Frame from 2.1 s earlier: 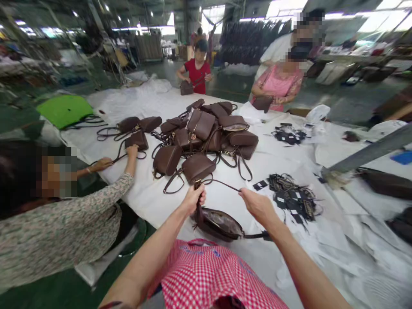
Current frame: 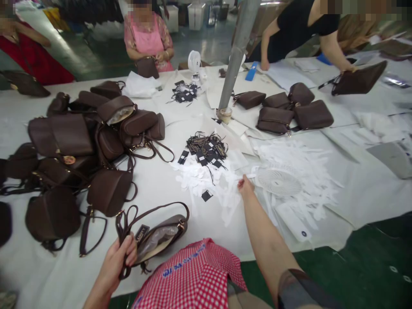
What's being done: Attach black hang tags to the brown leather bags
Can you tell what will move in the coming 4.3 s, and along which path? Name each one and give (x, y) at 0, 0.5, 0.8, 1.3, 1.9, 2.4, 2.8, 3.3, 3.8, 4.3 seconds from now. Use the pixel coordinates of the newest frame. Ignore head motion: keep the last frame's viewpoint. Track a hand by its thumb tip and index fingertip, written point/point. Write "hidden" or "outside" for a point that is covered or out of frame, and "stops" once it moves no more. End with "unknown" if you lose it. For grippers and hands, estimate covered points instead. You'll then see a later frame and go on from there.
brown leather shoulder bag: (160, 238) (158, 238) (158, 246) (163, 255) (159, 258) (158, 259) (157, 258) (160, 257) (156, 259) (163, 254)
white paper strip: hidden (224, 192) (213, 204) (159, 249) (155, 246) (150, 247) (152, 245) (150, 246) (156, 244) (160, 235)
left hand: (135, 234)/(132, 243) (135, 231)/(130, 240) (134, 236)/(129, 246) (145, 245)/(147, 244) (146, 249)/(153, 240) (144, 252)/(148, 247) (142, 247)/(146, 252) (149, 253)/(153, 245) (154, 256)/(155, 239) (152, 260)/(151, 244)

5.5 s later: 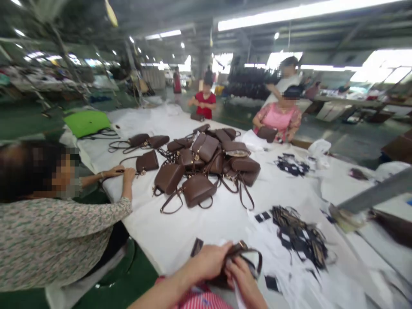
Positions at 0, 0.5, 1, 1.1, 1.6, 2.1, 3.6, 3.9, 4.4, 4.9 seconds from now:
brown leather shoulder bag: (222, 268) (222, 263) (222, 259) (221, 263) (226, 262) (228, 264) (233, 264) (234, 268) (237, 270) (229, 263)
white paper strip: (238, 294) (233, 272) (229, 254) (228, 251) (227, 257) (232, 255) (236, 248) (233, 253) (236, 245) (235, 229)

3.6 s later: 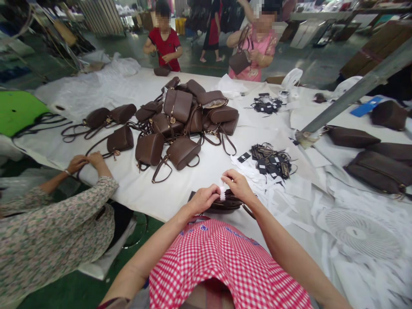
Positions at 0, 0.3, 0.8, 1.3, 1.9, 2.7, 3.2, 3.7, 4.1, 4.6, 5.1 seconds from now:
brown leather shoulder bag: (222, 203) (223, 205) (225, 206) (219, 203) (220, 197) (218, 196) (221, 193) (221, 194) (222, 192) (227, 189) (225, 192)
white paper strip: (223, 191) (221, 195) (222, 189) (220, 177) (228, 170) (227, 201) hidden hidden hidden hidden hidden
left hand: (218, 197)/(219, 196) (223, 206)/(221, 202) (225, 192)/(223, 203) (224, 187)/(223, 192) (218, 207)/(221, 207) (219, 201)/(224, 199) (222, 207)/(222, 212) (221, 206)/(219, 206) (221, 199)/(220, 200) (232, 198)/(234, 190) (206, 185)/(212, 184)
right hand: (223, 178)/(224, 182) (217, 183)/(218, 189) (216, 179)/(218, 183) (222, 193)/(222, 186) (224, 185)/(227, 186) (229, 197)/(218, 194) (222, 195)/(221, 198) (215, 202)/(216, 200) (235, 205)/(240, 204) (240, 192)/(237, 193) (235, 199)/(238, 194)

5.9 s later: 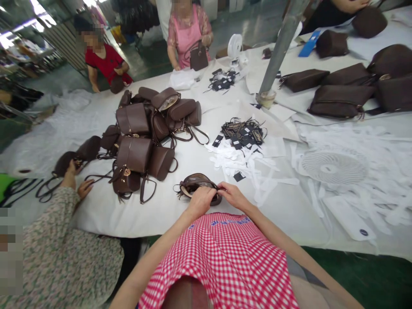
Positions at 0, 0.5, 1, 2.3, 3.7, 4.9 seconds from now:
brown leather shoulder bag: (200, 189) (199, 188) (195, 191) (198, 208) (225, 182) (218, 181)
left hand: (211, 196)/(214, 196) (217, 195)/(216, 195) (211, 191)/(211, 192) (196, 199)/(197, 199) (231, 206)/(234, 194) (218, 200)/(217, 186)
right hand: (218, 191)/(217, 192) (219, 193)/(215, 190) (211, 195)/(212, 189) (212, 196)/(207, 192) (231, 196)/(239, 192) unknown

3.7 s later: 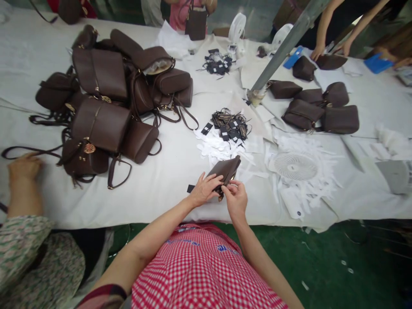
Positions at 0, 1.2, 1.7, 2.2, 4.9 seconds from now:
brown leather shoulder bag: (224, 173) (222, 164) (223, 162) (218, 167) (287, 105)
brown leather shoulder bag: (100, 124) (100, 124) (100, 124) (100, 124) (174, 144)
left hand: (219, 195)/(223, 184) (210, 189)/(210, 175) (172, 184)/(179, 174) (221, 200)/(213, 174) (159, 146)/(158, 152)

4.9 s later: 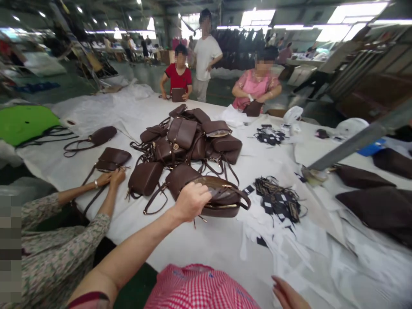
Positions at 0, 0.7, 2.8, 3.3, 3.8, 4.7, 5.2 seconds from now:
brown leather shoulder bag: (218, 197) (233, 251) (219, 235) stops
black hang tag: hidden hidden hidden (291, 207) (295, 207) (270, 230) (246, 243)
left hand: (208, 198)/(204, 202) (220, 243)/(226, 246) unknown
right hand: (271, 278)/(268, 273) (239, 274)/(252, 244) (299, 220)/(293, 216) (287, 209)/(290, 211) (297, 213)/(293, 207) (274, 232)/(263, 225) (228, 277)/(224, 249)

